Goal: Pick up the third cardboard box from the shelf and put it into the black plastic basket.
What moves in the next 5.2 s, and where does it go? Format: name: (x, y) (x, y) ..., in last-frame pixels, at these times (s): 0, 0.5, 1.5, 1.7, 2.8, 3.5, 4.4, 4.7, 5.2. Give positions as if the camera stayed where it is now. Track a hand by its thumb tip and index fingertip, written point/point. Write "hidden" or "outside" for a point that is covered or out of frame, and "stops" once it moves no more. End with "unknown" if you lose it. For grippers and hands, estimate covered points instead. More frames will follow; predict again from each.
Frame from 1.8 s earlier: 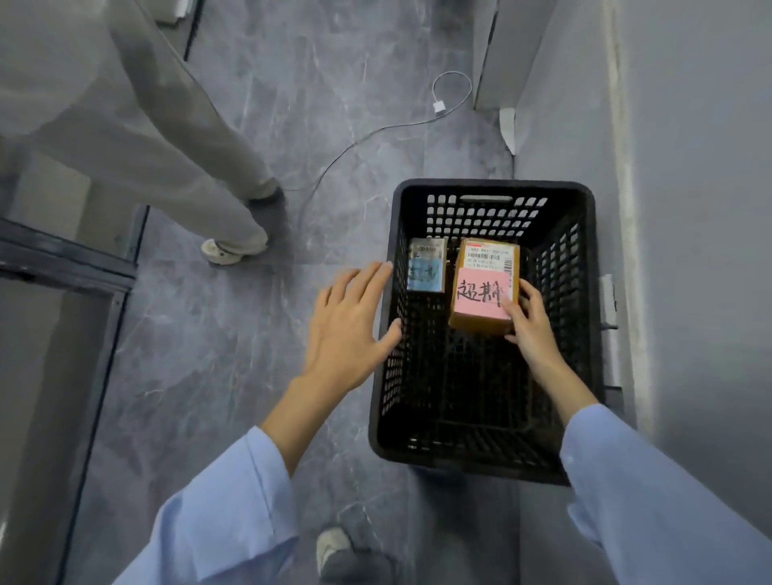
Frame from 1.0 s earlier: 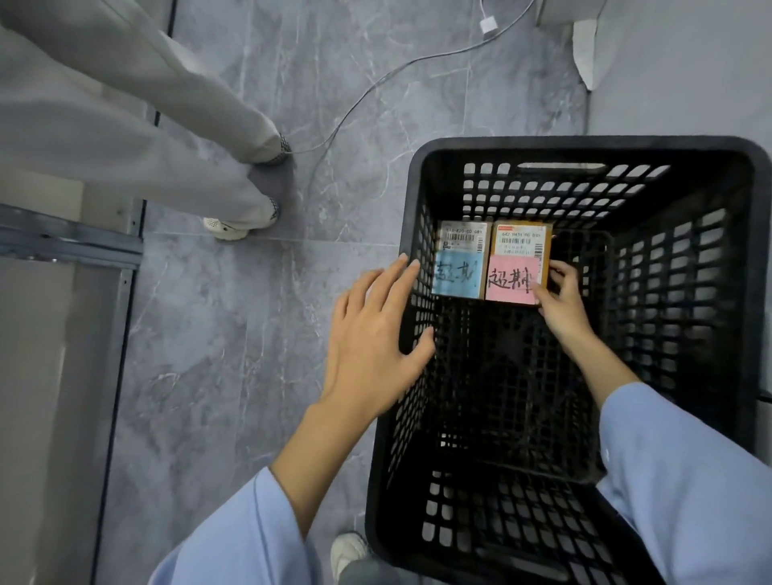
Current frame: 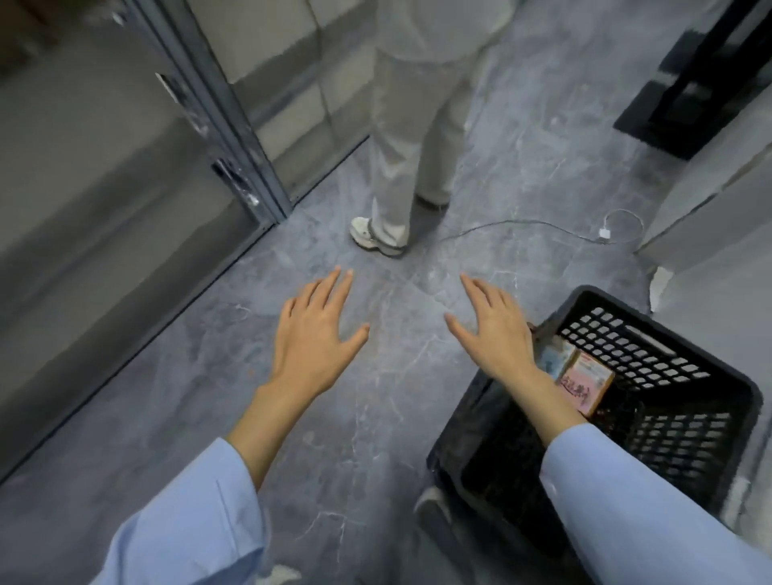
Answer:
left hand: (367, 321)/(347, 269) outside unknown
right hand: (448, 312)/(467, 273) outside unknown

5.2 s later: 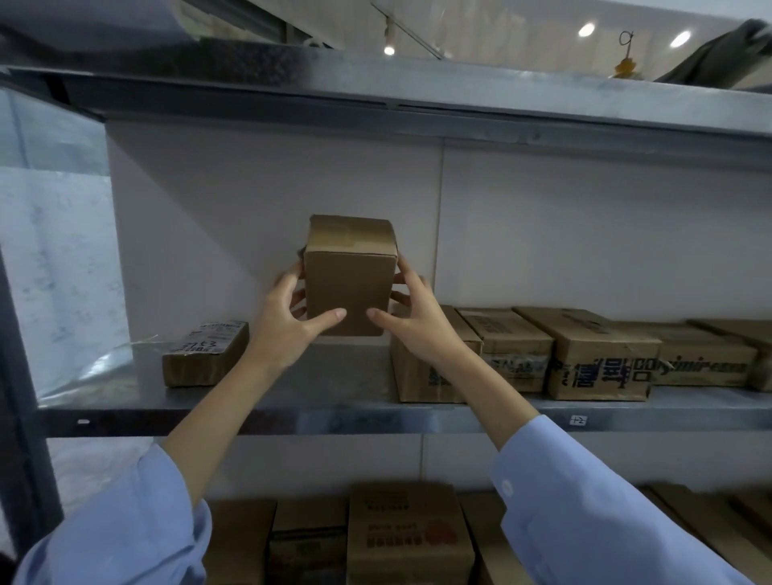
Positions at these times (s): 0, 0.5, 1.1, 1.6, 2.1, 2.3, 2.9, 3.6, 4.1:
plain cardboard box with white labels: (350, 275) (349, 279) (339, 292) (327, 331) (334, 351) (335, 352) (347, 350) stops
left hand: (346, 306)/(315, 261) (337, 305)/(314, 274) (326, 320)/(297, 275) (315, 352)/(289, 298) (323, 379)/(302, 324) (320, 375)/(302, 323) (384, 347)/(364, 304) (431, 357)/(402, 325) (440, 358)/(403, 322)
right hand: (366, 308)/(396, 247) (367, 294)/(393, 264) (357, 326)/(381, 270) (340, 349)/(360, 290) (346, 372)/(366, 320) (349, 357)/(369, 308) (425, 338)/(445, 287) (453, 362)/(454, 322) (450, 360)/(454, 320)

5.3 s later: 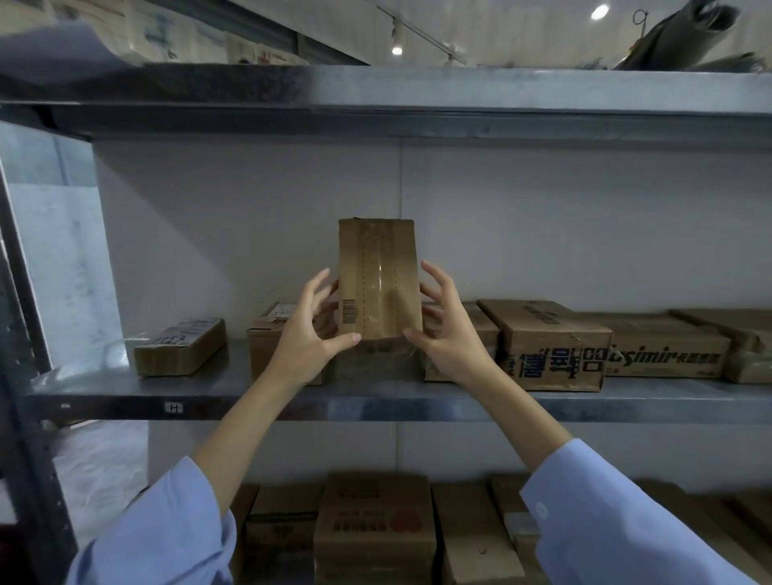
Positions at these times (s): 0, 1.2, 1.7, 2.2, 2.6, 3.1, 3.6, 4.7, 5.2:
cardboard box with blue note and QR code: (379, 281) (390, 276) (382, 288) (380, 285) (386, 293) (381, 314) (362, 304) (385, 290) (391, 303)
left hand: (364, 335)/(330, 269) (378, 324)/(347, 264) (366, 328)/(338, 280) (363, 327)/(340, 274) (345, 315)/(340, 278) (337, 314)/(318, 254) (318, 303)/(291, 257) (322, 322)/(306, 270) (316, 347)/(312, 267)
right hand: (403, 331)/(420, 264) (389, 326)/(426, 255) (398, 331)/(424, 281) (390, 328)/(417, 274) (408, 334)/(424, 269) (418, 349)/(423, 289) (426, 325)/(440, 285) (418, 314)/(450, 261) (433, 325)/(454, 268)

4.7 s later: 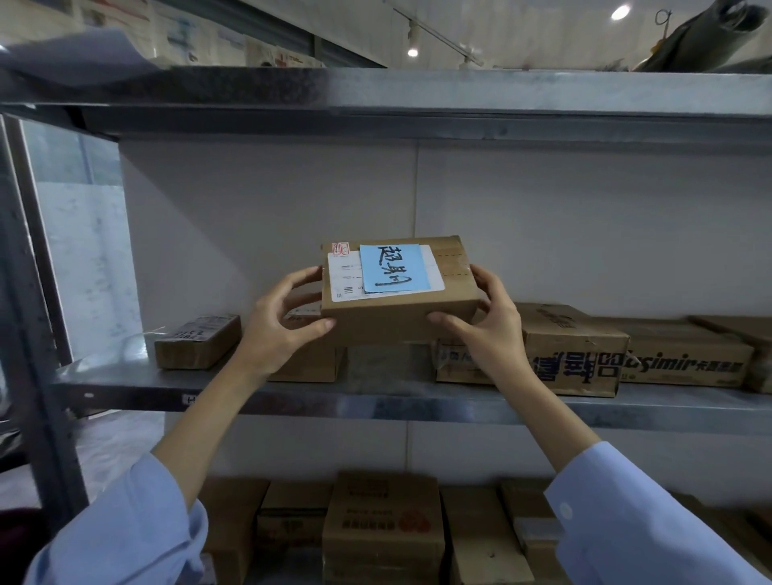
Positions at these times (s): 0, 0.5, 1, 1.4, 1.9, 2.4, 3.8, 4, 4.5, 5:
cardboard box with blue note and QR code: (399, 289) (405, 302) (406, 295) (406, 274) (398, 260) (396, 284) hidden hidden hidden hidden
left hand: (337, 320)/(323, 268) (331, 344)/(328, 265) (356, 344)/(346, 282) (373, 340)/(354, 276) (377, 332)/(352, 277) (381, 357)/(353, 298) unknown
right hand: (432, 314)/(464, 262) (447, 325)/(468, 269) (450, 308)/(487, 262) (446, 307)/(462, 267) (432, 304)/(444, 266) (429, 329)/(442, 287) unknown

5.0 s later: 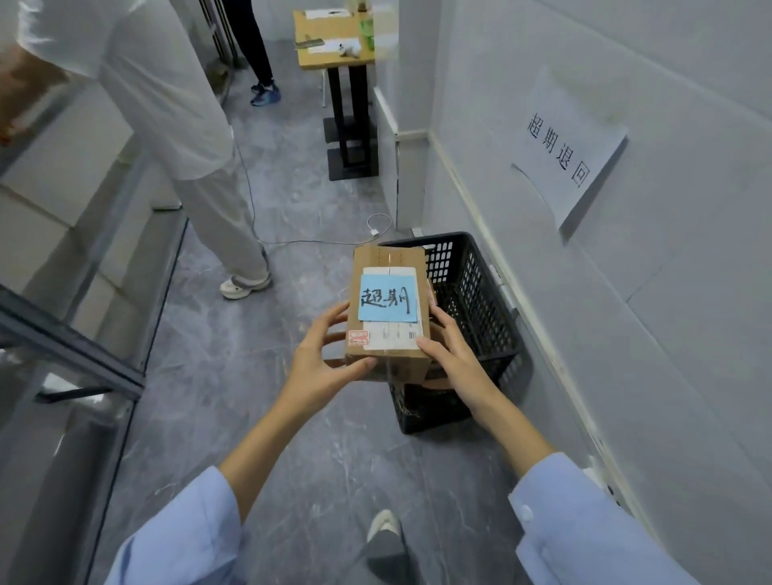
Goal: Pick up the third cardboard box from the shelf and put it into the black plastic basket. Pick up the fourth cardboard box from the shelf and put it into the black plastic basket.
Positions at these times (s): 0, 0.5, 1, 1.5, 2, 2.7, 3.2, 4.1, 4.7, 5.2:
cardboard box with blue note and QR code: (388, 311) (417, 262) (446, 268) (446, 279) (449, 281) (445, 277) (445, 277) hidden hidden hidden
left hand: (378, 357)/(351, 299) (406, 286)/(390, 257) (419, 264)/(406, 247) (419, 280)/(409, 265) (418, 286)/(409, 271) (376, 271)/(356, 261) (207, 337)/(154, 328) unknown
right hand: (418, 335)/(429, 300) (437, 274)/(444, 256) (459, 272)/(463, 261) (453, 286)/(460, 274) (460, 288)/(461, 279) (395, 267)/(395, 252) (226, 313)/(206, 283) unknown

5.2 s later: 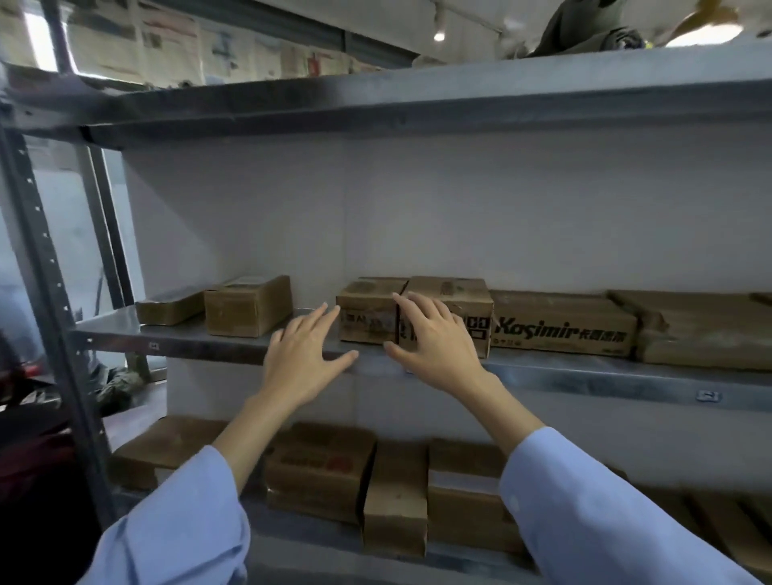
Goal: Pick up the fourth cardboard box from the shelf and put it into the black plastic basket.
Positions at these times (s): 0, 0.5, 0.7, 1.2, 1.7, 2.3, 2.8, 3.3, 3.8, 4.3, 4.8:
small printed cardboard box with tape: (368, 309) (368, 309) (368, 309) (362, 307) (351, 301) (343, 266) (340, 262) (334, 262) (339, 284) (351, 309) (355, 308)
left hand: (358, 345)/(335, 298) (354, 308)/(345, 270) (356, 316)/(353, 281) (349, 319)/(346, 288) (338, 316)/(334, 283) (330, 291)/(322, 269) (329, 291)/(307, 247) (319, 287)/(315, 263) (330, 306)/(315, 270) (342, 321)/(331, 289) (358, 299)/(349, 265)
right hand: (386, 339)/(397, 288) (379, 309)/(391, 268) (379, 312)/(389, 275) (377, 312)/(386, 281) (367, 309)/(374, 277) (355, 286)/(369, 258) (350, 287)/(385, 228) (340, 280)/(371, 251) (352, 307)/(366, 263) (367, 319)/(375, 285) (376, 285)/(388, 252)

